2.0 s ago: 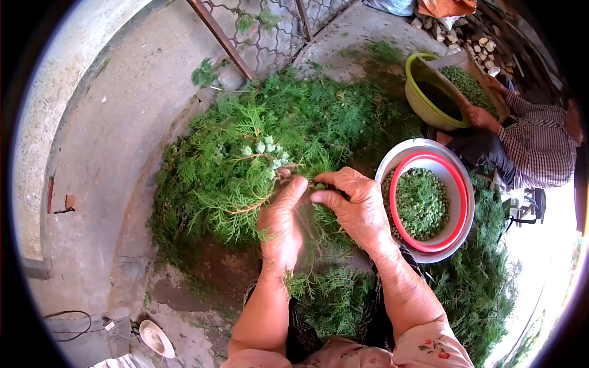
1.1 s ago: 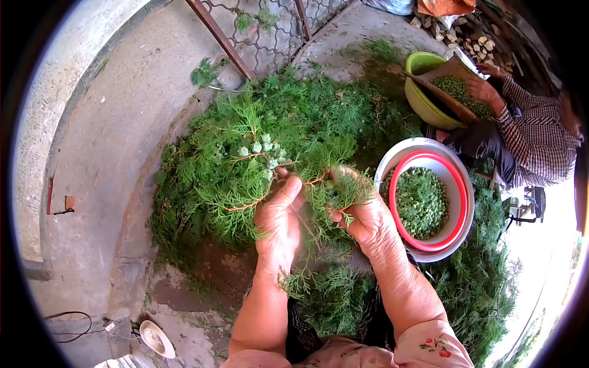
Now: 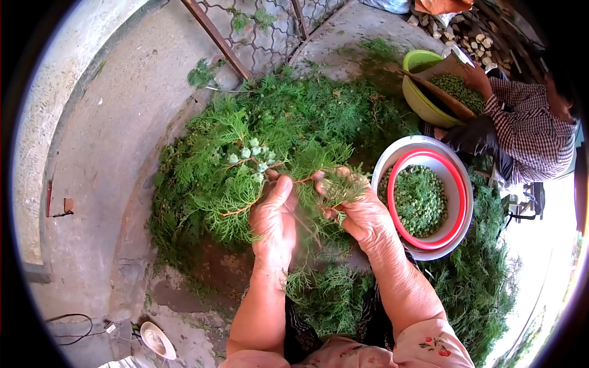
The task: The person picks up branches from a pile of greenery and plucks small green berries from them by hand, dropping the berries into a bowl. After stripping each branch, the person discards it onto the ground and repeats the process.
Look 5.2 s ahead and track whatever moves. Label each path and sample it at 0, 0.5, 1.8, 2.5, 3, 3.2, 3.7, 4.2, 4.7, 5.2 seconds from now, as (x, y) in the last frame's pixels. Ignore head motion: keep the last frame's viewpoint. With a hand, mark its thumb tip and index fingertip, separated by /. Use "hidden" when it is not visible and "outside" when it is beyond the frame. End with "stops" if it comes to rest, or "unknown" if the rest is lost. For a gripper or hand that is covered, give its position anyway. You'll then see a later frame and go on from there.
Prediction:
cypress branch with pale berry cluster: (264, 173) (266, 174) (298, 172) (298, 167) (300, 172) (302, 172) (300, 167) (305, 168) (308, 165) (300, 165)
left hand: (283, 178)/(274, 171) (285, 178)/(276, 170) (309, 180)/(307, 180) (316, 197)/(310, 187) (303, 188)/(309, 186) (303, 183)/(308, 188) (301, 181)/(304, 180) (301, 183)/(308, 178) (299, 181)/(311, 177) (291, 180)/(302, 173)
right hand: (324, 178)/(321, 175) (318, 189)/(315, 176) (463, 163)/(460, 159) (318, 194)/(320, 165) (320, 186)/(324, 175) (327, 177)/(320, 168) (359, 158)/(345, 153) (326, 169)/(324, 164) (343, 166)/(336, 171) (319, 183)/(324, 167)

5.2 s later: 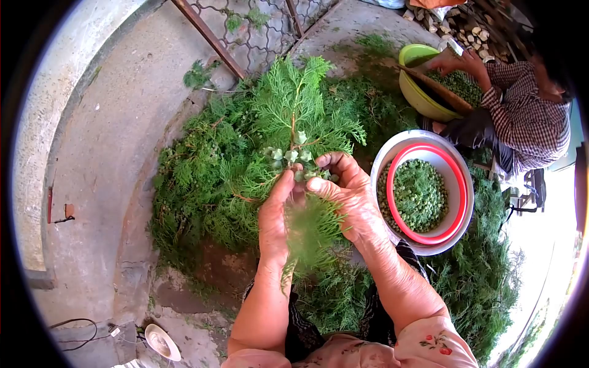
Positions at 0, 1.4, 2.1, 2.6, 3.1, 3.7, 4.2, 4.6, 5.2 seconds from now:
cypress branch with pale berry cluster: (293, 161) (293, 164) (307, 161) (306, 167) (318, 168) (312, 170) (301, 170) (306, 171) (309, 173)
left hand: (284, 177)/(295, 169) (293, 176)/(298, 169) (302, 180)/(311, 173) (302, 177)/(307, 172) (318, 180)/(321, 177) (328, 188)/(320, 173) (311, 186)/(310, 180) (322, 194)/(316, 185) (320, 190)/(317, 193)
right hand: (312, 179)/(317, 162) (331, 165)/(325, 160) (343, 160)/(334, 165) (444, 163)/(437, 161) (467, 162)/(460, 160) (327, 178)/(340, 150) (329, 161)/(330, 154) (317, 172)/(328, 157) (349, 150)/(339, 150)

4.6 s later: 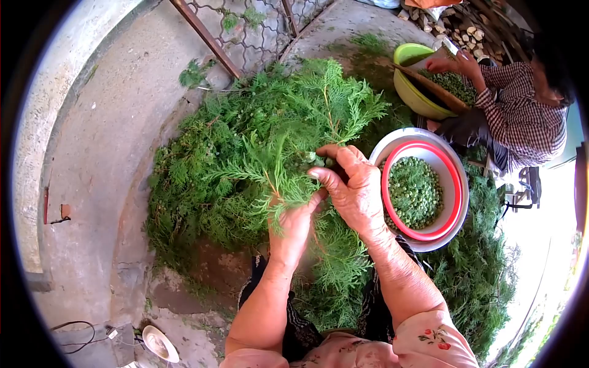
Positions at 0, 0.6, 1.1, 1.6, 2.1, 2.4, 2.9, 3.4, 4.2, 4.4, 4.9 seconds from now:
cypress branch with pale berry cluster: (304, 167) (307, 169) (311, 171) (310, 169) (317, 166) (314, 170) (302, 163) (314, 167) (312, 163) (321, 164) (346, 168)
left hand: (320, 190)/(314, 181) (318, 185)/(315, 189) (317, 203)/(318, 193) (320, 197)/(315, 194) (309, 203)/(304, 188) (320, 194)/(318, 176) (302, 179)/(304, 174) (312, 183)/(312, 176) (300, 184)/(313, 175) (317, 187)/(318, 178) (321, 200)/(325, 185)
right hand: (316, 168)/(326, 153) (347, 146)/(337, 146) (344, 151)/(335, 156) (360, 145)/(347, 147) (331, 172)/(323, 156) (351, 150)/(334, 155) (371, 132)/(355, 133) (330, 153)/(328, 156) (434, 170)/(453, 170) (438, 156)/(437, 158) (374, 146)/(372, 134)

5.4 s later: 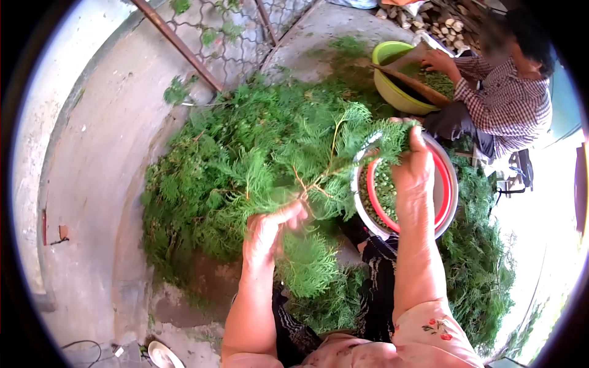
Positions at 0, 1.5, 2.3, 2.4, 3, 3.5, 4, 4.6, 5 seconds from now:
cypress branch with pale berry cluster: (308, 182) (226, 179) (230, 165) (236, 163) (296, 157) (465, 200) hidden hidden hidden
left hand: (298, 201)/(299, 205) (237, 183)/(247, 161) (270, 186)/(234, 164) (254, 183)/(233, 166) (243, 184)/(240, 173) (242, 185)/(243, 177) (230, 195)/(232, 187) (178, 202)/(181, 198) (171, 206)/(174, 202)
right hand: (416, 126)/(403, 120) (286, 209)/(283, 187) (295, 195)/(291, 200) (297, 193)/(291, 204) (333, 184)/(326, 192) (493, 231)/(488, 235) (483, 254)/(480, 252) (320, 229)/(319, 229) (297, 229)/(297, 229)

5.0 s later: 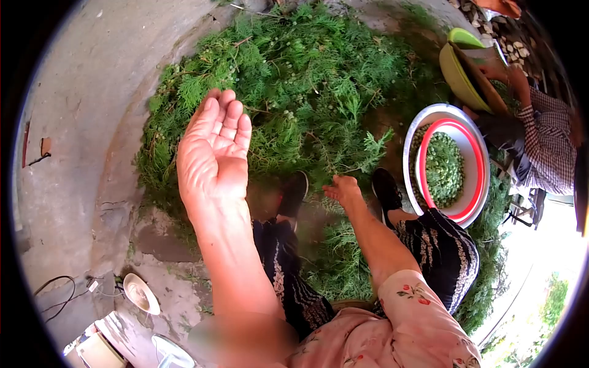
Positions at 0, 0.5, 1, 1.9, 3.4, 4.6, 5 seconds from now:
large leafy cypress branch: (313, 133) (313, 133) (319, 111) (504, 52) (420, 64) (457, 112) hidden
cypress sprig with pale bark strip: hidden hidden hidden hidden (298, 113) (352, 133) (378, 139)
left hand: (210, 99)/(216, 94) (211, 101)/(218, 94) (200, 106)/(206, 98) (341, 130)/(361, 92) (356, 111)/(356, 96) (371, 122)/(357, 95) (397, 140)/(396, 127)
right hand: (335, 175)/(332, 175) (334, 168)/(332, 171) (344, 141)/(351, 153) (410, 128)/(419, 150) (410, 136)/(392, 152) (497, 141)/(514, 123) (405, 137)/(417, 103)

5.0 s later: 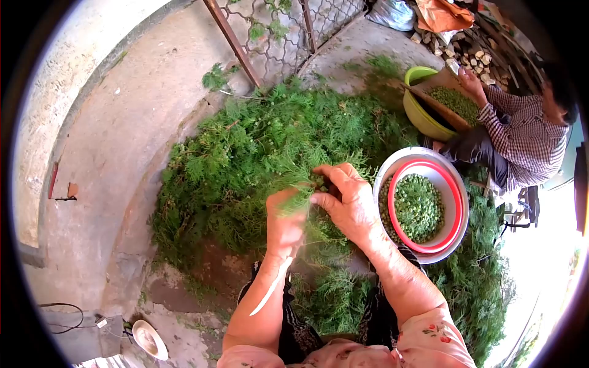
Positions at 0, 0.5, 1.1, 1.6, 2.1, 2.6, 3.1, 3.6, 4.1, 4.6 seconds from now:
large leafy cypress branch: hidden hidden hidden hidden hidden hidden hidden hidden (337, 202) (333, 169)
cypress sprig with pale bark strip: (299, 198) (299, 195) (316, 194) (328, 195) (335, 199) (333, 201) (326, 205) (312, 195) (371, 215) (341, 281)
left hand: (310, 197)/(312, 188) (309, 186)/(301, 178) (323, 184)/(319, 176) (325, 194)/(331, 201) (321, 208)/(325, 199) (317, 198)/(325, 205) (282, 198)/(302, 188) (279, 174)/(291, 175) (377, 238)/(378, 236) (365, 272)/(361, 226)
right hand: (316, 194)/(321, 170) (374, 154)/(368, 154) (325, 206)/(322, 195) (390, 152)/(380, 151) (377, 157)/(367, 151) (369, 160)/(364, 158) (433, 185)/(444, 184) (367, 218)/(361, 223) (340, 226)/(334, 219) (352, 208)/(352, 203)

